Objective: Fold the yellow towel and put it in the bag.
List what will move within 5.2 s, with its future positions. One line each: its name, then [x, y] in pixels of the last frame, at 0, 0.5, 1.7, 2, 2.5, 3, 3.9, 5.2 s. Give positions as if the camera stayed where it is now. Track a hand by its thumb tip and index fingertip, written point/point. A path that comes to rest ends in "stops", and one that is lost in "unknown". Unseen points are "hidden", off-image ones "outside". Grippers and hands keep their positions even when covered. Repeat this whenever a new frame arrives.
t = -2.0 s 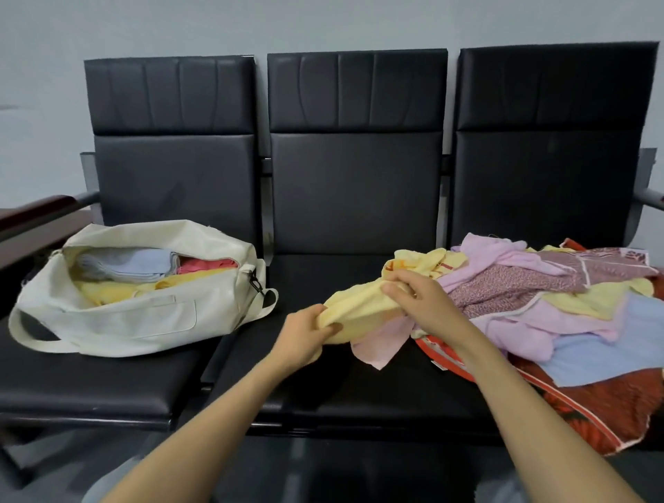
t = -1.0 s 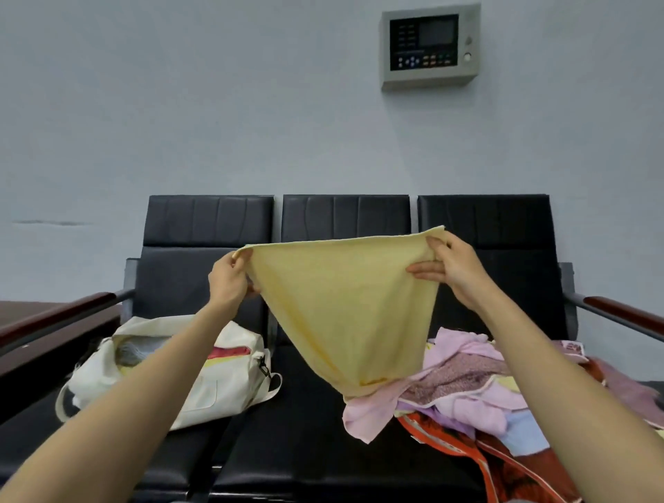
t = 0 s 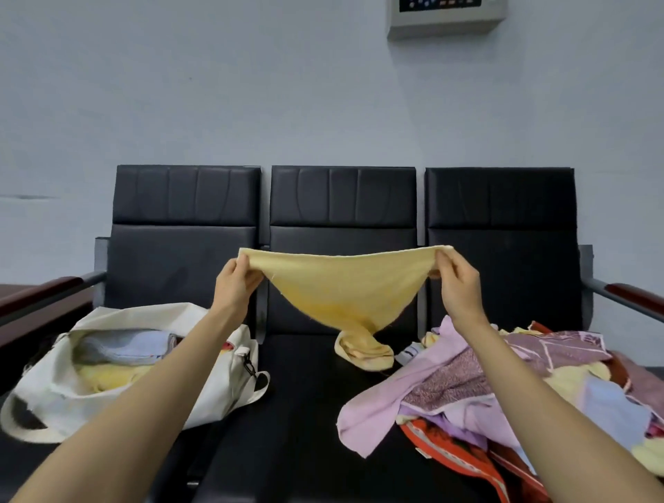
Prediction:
yellow towel with stripes: [348, 294] [339, 343] [345, 362] [343, 286] [338, 431] [346, 440] [351, 438] [341, 326]
left hand: [246, 253]/[258, 264] [236, 269]/[241, 287] [268, 280]/[271, 292] [250, 226]/[256, 238] [247, 375]/[251, 390] [271, 402]/[266, 421] [286, 400]/[282, 380] [247, 228]/[242, 204]
right hand: [438, 252]/[424, 259] [439, 269]/[439, 291] [417, 299]/[415, 301] [449, 240]/[438, 243] [439, 380]/[442, 398] [427, 417]/[432, 420] [439, 431]/[413, 415] [466, 244]/[457, 209]

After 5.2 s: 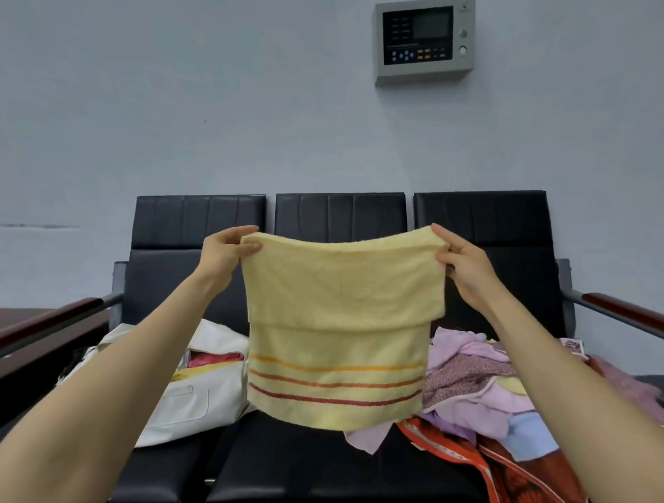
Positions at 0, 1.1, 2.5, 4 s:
yellow towel with stripes: [340, 327] [345, 336] [343, 345] [338, 418]
left hand: [262, 247]/[258, 229] [259, 259]/[259, 248] [256, 308]/[259, 322] [280, 436]/[258, 423]
right hand: [439, 256]/[431, 229] [432, 264]/[429, 238] [431, 315]/[435, 319] [406, 405]/[404, 382]

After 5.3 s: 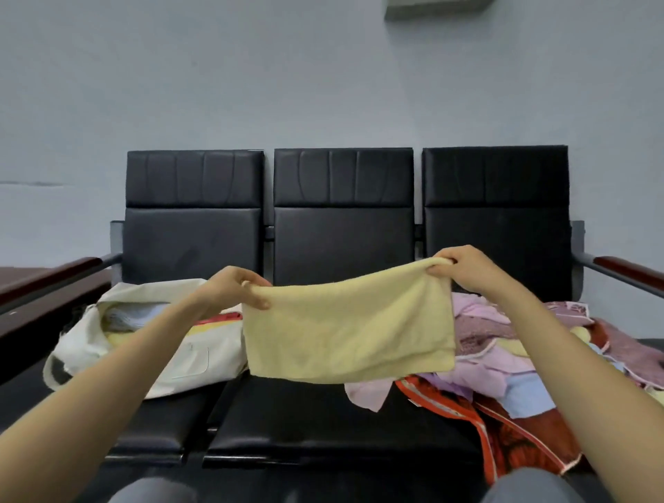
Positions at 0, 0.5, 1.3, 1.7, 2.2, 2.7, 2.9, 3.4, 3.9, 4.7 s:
yellow towel with stripes: [351, 329] [345, 364] [333, 392] [312, 382] [353, 393] [353, 390] [355, 391] [347, 368] [339, 350] [327, 340]
left hand: [271, 304]/[272, 294] [275, 323]/[265, 326] [277, 382]/[274, 378] [272, 347]/[275, 343] [372, 376]/[372, 381] [330, 393]/[313, 383] [335, 397]/[322, 396] [330, 360]/[329, 360] [326, 368]/[322, 328] [310, 362]/[303, 347]
right hand: [427, 271]/[428, 273] [429, 314]/[429, 319] [363, 408]/[360, 386] [322, 409]/[322, 390] [385, 365]/[380, 377] [386, 395]/[390, 379] [374, 390]/[400, 384] [375, 364]/[384, 354] [363, 374]/[361, 333] [364, 361]/[368, 345]

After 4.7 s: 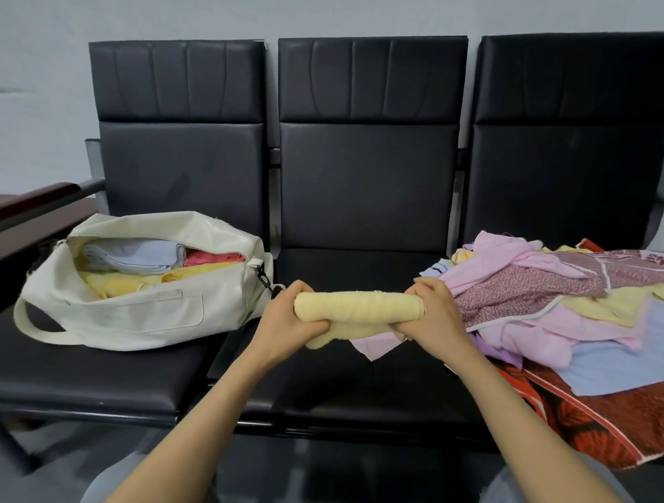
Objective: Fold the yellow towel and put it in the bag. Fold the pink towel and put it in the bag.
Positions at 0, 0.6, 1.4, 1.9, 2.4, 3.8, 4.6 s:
yellow towel with stripes: [358, 311] [344, 311] [143, 264] [152, 264] [151, 263] [132, 258] [132, 258]
left hand: [327, 324]/[318, 304] [300, 306]/[290, 295] [108, 256]/[97, 256] [110, 251]/[105, 245] [111, 265]/[112, 265] [412, 269]/[412, 263] [402, 309]/[402, 314]
right hand: [396, 322]/[402, 302] [364, 313]/[375, 299] [161, 259]/[180, 241] [168, 255]/[183, 233] [161, 260]/[178, 241] [488, 273]/[481, 263] [478, 295]/[469, 275]

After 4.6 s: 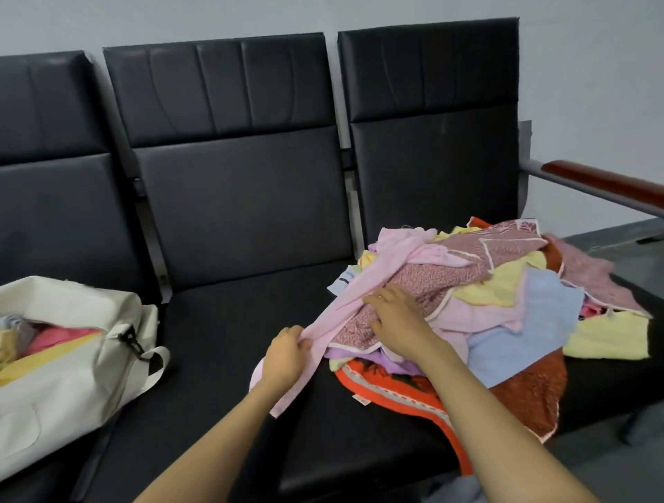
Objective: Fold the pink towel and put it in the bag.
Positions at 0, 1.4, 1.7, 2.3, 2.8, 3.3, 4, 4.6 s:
pink towel: [353, 296] [281, 334] [294, 319] [302, 317] [297, 318] [316, 316] [268, 253] [284, 348]
left hand: [306, 339]/[307, 344] [171, 343]/[178, 346] [196, 335]/[217, 348] [169, 355]/[184, 355] [155, 352]/[167, 350] [186, 363]/[189, 367] outside/[4, 261] [117, 295]/[134, 296]
right hand: [373, 310]/[363, 288] [303, 309]/[303, 311] [309, 289]/[307, 297] [210, 425]/[224, 410] [301, 332]/[294, 328] [325, 297]/[329, 309] [361, 169]/[346, 182] [330, 250]/[319, 255]

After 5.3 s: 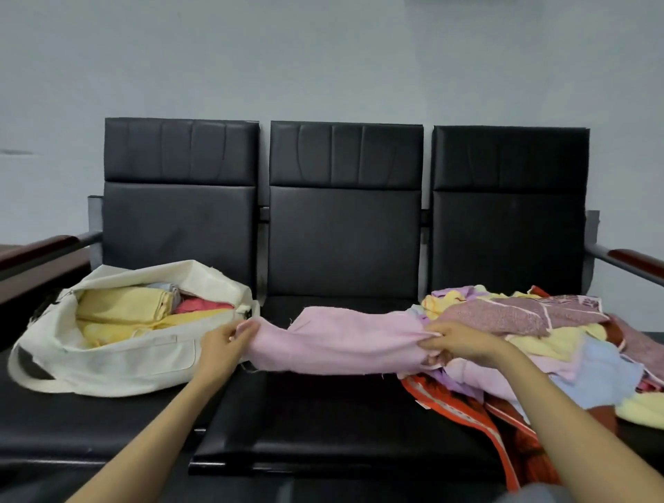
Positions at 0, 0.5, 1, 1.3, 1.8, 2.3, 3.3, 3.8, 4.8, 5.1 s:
pink towel: [342, 342] [340, 369] [348, 360] [347, 359] [351, 362] [357, 365] [359, 305] [349, 312] [346, 325] [349, 325]
left hand: [256, 322]/[257, 334] [266, 357]/[273, 365] [278, 344]/[276, 349] [273, 341]/[271, 348] [286, 343]/[284, 341] [277, 370]/[290, 361] [256, 266]/[258, 242] [231, 184]/[226, 164] [231, 212]/[237, 199] [226, 209]/[233, 190]
right hand: [422, 344]/[424, 350] [403, 361]/[408, 370] [413, 338]/[425, 349] [418, 320]/[419, 323] [418, 335]/[412, 333] [435, 355]/[417, 346] [460, 269]/[451, 239] [497, 193]/[495, 168] [460, 241]/[454, 226] [478, 213]/[485, 204]

